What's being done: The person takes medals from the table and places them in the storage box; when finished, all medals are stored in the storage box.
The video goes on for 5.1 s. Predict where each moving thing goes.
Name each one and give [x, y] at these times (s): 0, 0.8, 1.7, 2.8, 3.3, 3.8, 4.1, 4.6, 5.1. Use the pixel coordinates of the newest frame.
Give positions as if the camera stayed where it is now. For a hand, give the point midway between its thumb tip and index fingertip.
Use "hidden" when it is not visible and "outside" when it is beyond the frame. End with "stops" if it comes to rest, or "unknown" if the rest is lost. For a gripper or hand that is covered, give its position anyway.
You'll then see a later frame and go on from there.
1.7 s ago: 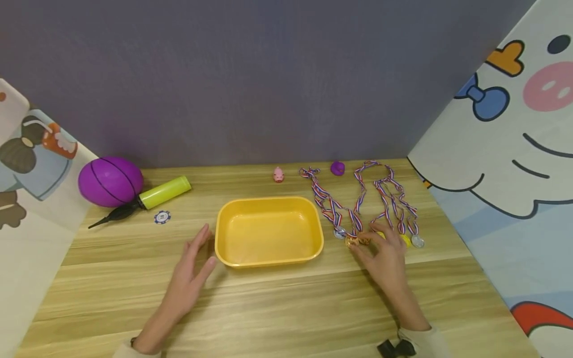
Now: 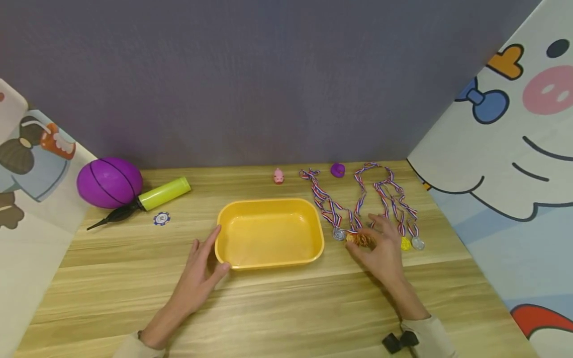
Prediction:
bronze medal with striped ribbon: [353, 239] [357, 208] [358, 176] [360, 140] [360, 135] [357, 121] [352, 118] [337, 117] [294, 150]
right hand: [357, 241] [362, 210] [363, 176] [363, 139] [364, 133] [361, 118] [357, 116] [340, 113] [297, 147]

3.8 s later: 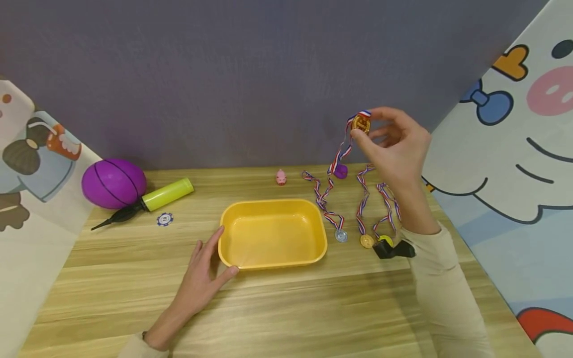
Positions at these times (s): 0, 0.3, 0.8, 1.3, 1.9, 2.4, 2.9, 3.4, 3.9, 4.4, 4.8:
bronze medal with striped ribbon: [361, 125] [356, 123] [341, 122] [297, 155] [264, 185] [250, 212] [247, 234] [251, 241] [249, 244] [244, 253] [244, 254]
right hand: [365, 122] [361, 120] [344, 118] [300, 152] [265, 185] [250, 213] [246, 233] [243, 245] [244, 252] [248, 252] [255, 245]

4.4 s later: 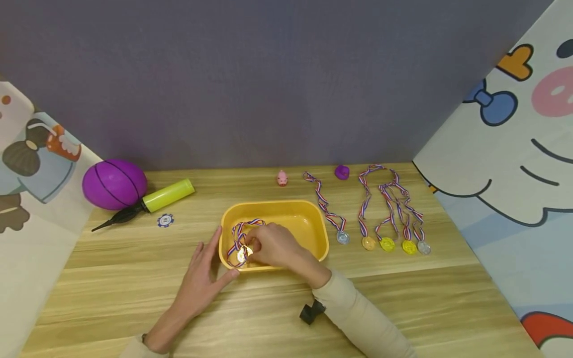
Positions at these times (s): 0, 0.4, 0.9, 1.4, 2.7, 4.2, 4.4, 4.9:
right hand: [249, 253] [256, 246] [262, 245] [279, 245] [339, 235] [346, 239] [346, 240] [348, 233]

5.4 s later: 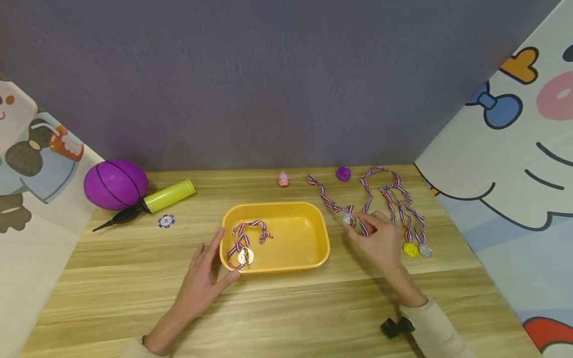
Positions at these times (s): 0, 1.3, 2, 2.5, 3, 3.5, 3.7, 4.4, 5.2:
silver medal with striped ribbon: [348, 220] [300, 229] [270, 242] [266, 247] [265, 251] [260, 255] stops
right hand: [353, 222] [303, 233] [271, 247] [265, 249] [266, 260] [264, 259] [265, 257] [279, 235] [302, 202]

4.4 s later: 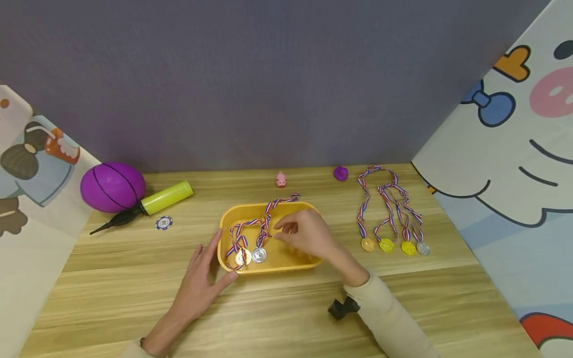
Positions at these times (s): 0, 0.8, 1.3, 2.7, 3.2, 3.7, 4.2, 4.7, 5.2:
right hand: [277, 235] [300, 202] [307, 187] [304, 199] [308, 188] [308, 185] [292, 204] [295, 214] [298, 214]

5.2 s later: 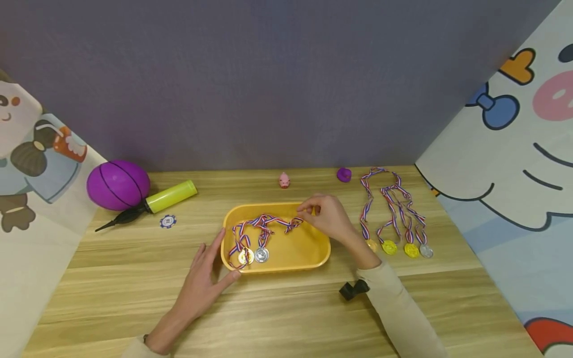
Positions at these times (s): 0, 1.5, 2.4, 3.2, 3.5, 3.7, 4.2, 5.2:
bronze medal with striped ribbon: [372, 245] [372, 245] [372, 245] [371, 246] [366, 241] [364, 236] [364, 237] [372, 203]
right hand: [301, 214] [336, 221] [366, 220] [368, 237] [364, 231] [368, 226] [366, 239] [375, 204]

